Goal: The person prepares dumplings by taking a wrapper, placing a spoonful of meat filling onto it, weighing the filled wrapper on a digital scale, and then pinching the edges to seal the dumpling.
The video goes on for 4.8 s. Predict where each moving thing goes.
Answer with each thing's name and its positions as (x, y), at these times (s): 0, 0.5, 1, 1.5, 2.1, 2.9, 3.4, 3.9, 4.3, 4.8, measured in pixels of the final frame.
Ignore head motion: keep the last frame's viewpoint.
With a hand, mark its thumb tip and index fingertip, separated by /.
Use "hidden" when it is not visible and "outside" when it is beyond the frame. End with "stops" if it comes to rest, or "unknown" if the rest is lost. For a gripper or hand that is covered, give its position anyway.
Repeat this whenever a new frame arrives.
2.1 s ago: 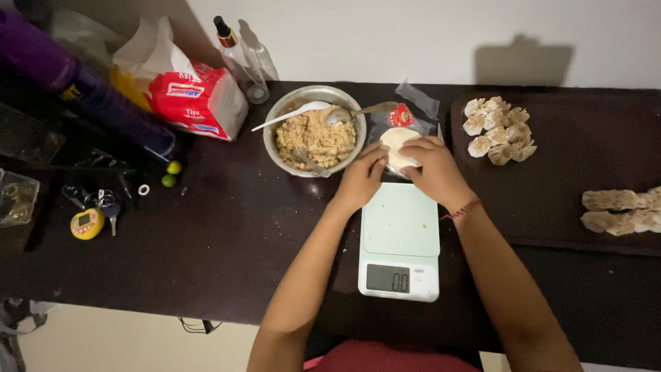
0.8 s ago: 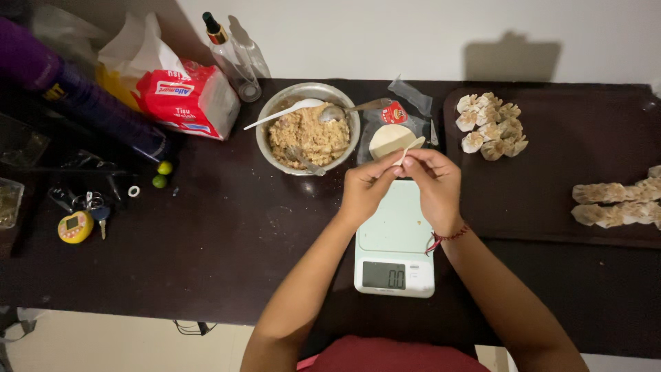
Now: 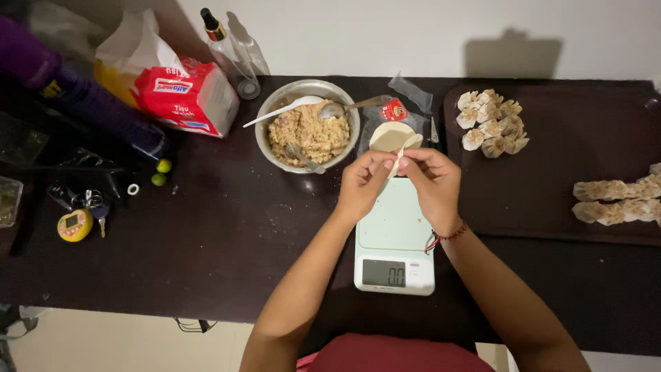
round dumpling wrapper: (402, 153) (400, 153) (401, 151) (402, 152) (393, 158) (391, 149) (392, 153) (384, 152) (393, 155) (395, 158)
left hand: (390, 161)/(397, 155) (390, 163)/(396, 154) (395, 163)/(399, 149) (395, 163)/(402, 150) (383, 161)/(390, 157) (395, 165)/(400, 157) (399, 167)/(404, 157) (397, 168)/(404, 153) (401, 173)/(412, 160) (400, 179)/(407, 152)
right hand: (401, 160)/(405, 152) (397, 162)/(401, 151) (400, 162)/(404, 150) (402, 160)/(405, 151) (401, 162)/(401, 158) (406, 162)/(421, 148) (418, 160)/(420, 141) (403, 158)/(404, 145) (410, 152)/(408, 145) (407, 153)/(406, 150)

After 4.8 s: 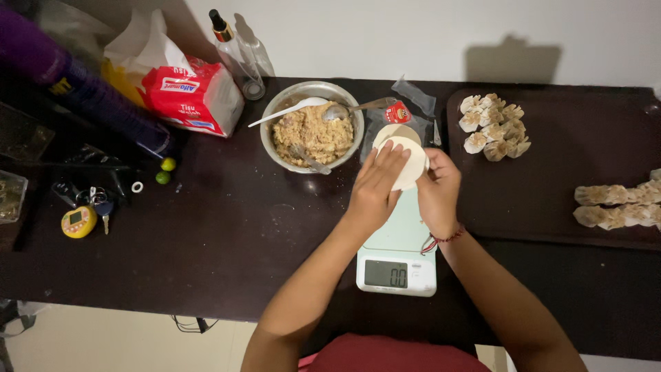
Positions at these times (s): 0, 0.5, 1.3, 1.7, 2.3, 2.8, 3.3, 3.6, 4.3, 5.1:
round dumpling wrapper: (407, 162) (415, 166) (424, 163) (440, 151) (423, 144) (412, 159) (317, 187) (279, 178) (280, 180) (289, 177)
round dumpling wrapper: (401, 160) (403, 164) (385, 155) (387, 150) (388, 154) stops
metal fork: (311, 161) (311, 161) (311, 161) (311, 161) (311, 161) (311, 161) (311, 161) (312, 160) (294, 147) (308, 145)
left hand: (404, 181)/(412, 155) (407, 179)/(421, 167) (375, 154)/(390, 157) (382, 143)/(388, 144) (406, 144)/(396, 122) (401, 151)/(409, 146) (304, 187)/(309, 178) (253, 190)/(265, 177) (252, 188)/(264, 177) (260, 181)/(272, 173)
right hand: (411, 155)/(410, 153) (418, 157)/(418, 145) (433, 141)/(421, 144) (459, 140)/(459, 133) (441, 145)/(447, 122) (421, 147)/(430, 131) (325, 166)/(331, 138) (330, 136)/(328, 138) (316, 118)/(308, 114) (332, 132)/(326, 134)

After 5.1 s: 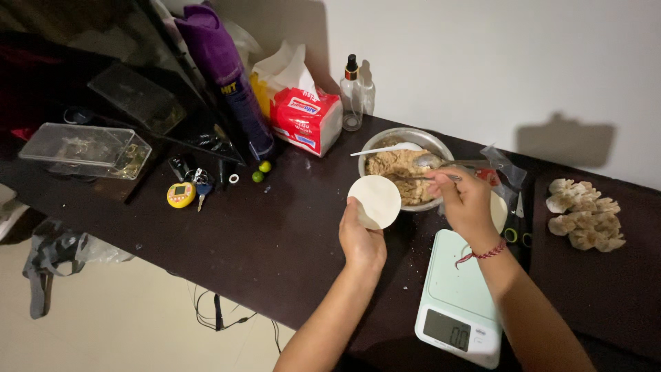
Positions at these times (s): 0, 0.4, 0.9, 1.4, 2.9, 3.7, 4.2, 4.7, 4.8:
round dumpling wrapper: (374, 202) (371, 200) (371, 194) (366, 189) (356, 187) (393, 174) (427, 172) (426, 183) (424, 184)
metal fork: (423, 178) (433, 177) (437, 181) (443, 185) (433, 174) (474, 150) (487, 171) (482, 176) (482, 176)
left hand: (349, 198)/(358, 194) (346, 198)/(356, 193) (346, 193)/(357, 188) (341, 191)/(351, 188) (332, 191)/(343, 184) (369, 172)/(374, 163) (392, 158)/(411, 154) (404, 169)/(423, 168) (404, 170)/(424, 169)
right hand: (433, 172)/(425, 173) (437, 167)/(424, 170) (457, 175)/(438, 175) (471, 179)/(453, 179) (458, 171)/(445, 169) (517, 158)/(505, 154) (541, 158)/(515, 162) (529, 158)/(511, 171) (529, 157)/(510, 171)

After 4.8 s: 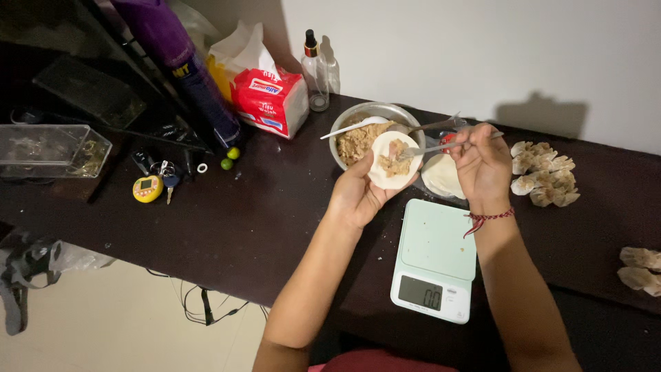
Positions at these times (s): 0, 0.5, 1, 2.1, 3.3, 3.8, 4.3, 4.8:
round dumpling wrapper: (393, 159) (384, 161) (419, 177) (440, 245) (440, 245) (440, 248) (446, 250) (449, 225)
metal fork: (446, 146) (454, 143) (457, 147) (490, 224) (510, 253) (500, 259) (492, 260) (484, 256)
left hand: (372, 147)/(393, 144) (363, 151)/(385, 148) (394, 160)/(407, 156) (424, 220)/(426, 202) (415, 229)/(410, 227) (426, 238)/(422, 236) (439, 243)/(429, 218) (422, 216)/(429, 218)
right hand: (491, 124)/(475, 140) (507, 126)/(492, 139) (513, 148)/(500, 149) (530, 237)/(528, 233) (592, 279)/(555, 262) (558, 282)/(527, 268) (550, 292)/(517, 271) (518, 296)/(497, 278)

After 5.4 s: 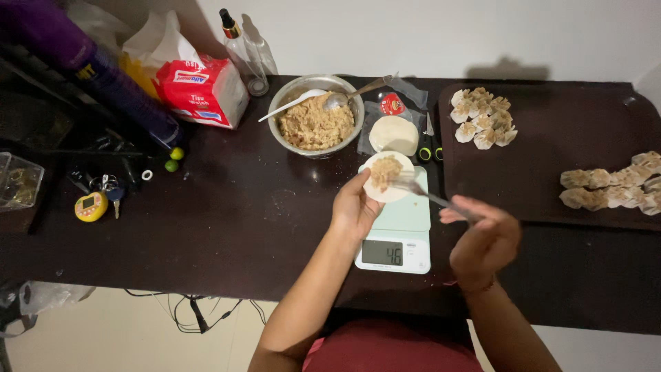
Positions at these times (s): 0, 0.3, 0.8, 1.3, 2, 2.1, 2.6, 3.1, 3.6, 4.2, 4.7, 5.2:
round dumpling wrapper: (387, 176) (401, 154) (394, 131) (390, 121) (374, 131) (372, 129) (373, 136) (384, 134) (374, 123) (375, 121) (385, 124) (383, 131)
metal fork: (437, 199) (463, 172) (426, 168) (421, 148) (428, 149) (434, 149) (436, 149) (426, 152) (425, 154) (433, 158) (433, 149) (448, 154)
left hand: (370, 171)/(380, 169) (382, 150)/(394, 146) (370, 131)/(379, 126) (364, 120)/(371, 114) (351, 121)/(358, 121) (349, 118)/(356, 122) (356, 118)/(361, 123) (362, 122)/(366, 126) (352, 114)/(360, 115) (351, 120)/(358, 116) (354, 115)/(367, 115) (361, 117)/(372, 118)
right hand: (488, 229)/(467, 210) (490, 190)/(470, 180) (443, 193)/(442, 192) (435, 166)/(431, 167) (461, 166)/(456, 165) (462, 167)/(458, 168) (465, 163)/(459, 167) (449, 167)/(446, 164) (450, 171)/(445, 167) (457, 170)/(452, 170) (465, 167)/(458, 162) (474, 169)/(469, 161)

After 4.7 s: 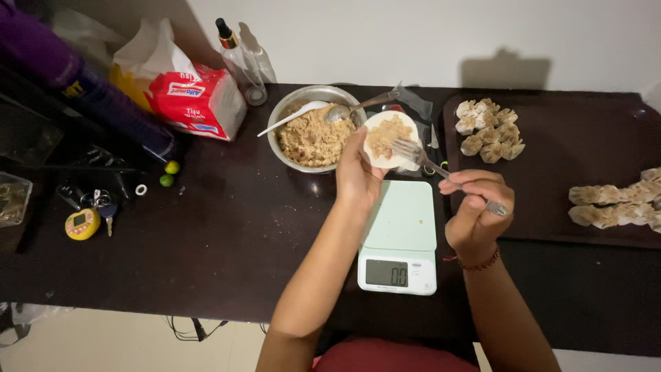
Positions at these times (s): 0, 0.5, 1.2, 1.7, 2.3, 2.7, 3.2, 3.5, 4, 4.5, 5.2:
round dumpling wrapper: (390, 139) (388, 146) (391, 144) (389, 141) (377, 136) (376, 135) (382, 137) (386, 133) (398, 136) (388, 132) (396, 139)
metal fork: (444, 173) (460, 180) (443, 176) (453, 174) (464, 174) (452, 177) (461, 174) (465, 169) (447, 172) (449, 181) (465, 172)
left hand: (358, 130)/(371, 129) (366, 131)/(376, 132) (362, 136)/(368, 135) (360, 134)/(369, 131) (350, 131)/(359, 124) (347, 133)/(356, 128) (342, 131)/(361, 124) (361, 130)/(372, 118) (373, 138)/(385, 123) (359, 134)/(371, 122) (365, 135)/(381, 124)
right hand: (479, 195)/(470, 186) (490, 198)/(482, 187) (483, 193)/(471, 189) (493, 188)/(472, 186) (514, 199)/(506, 188) (481, 197)/(473, 193) (495, 198)/(488, 191) (492, 197)/(490, 188) (470, 192)/(473, 190) (483, 200)/(472, 194) (509, 200)/(501, 186)

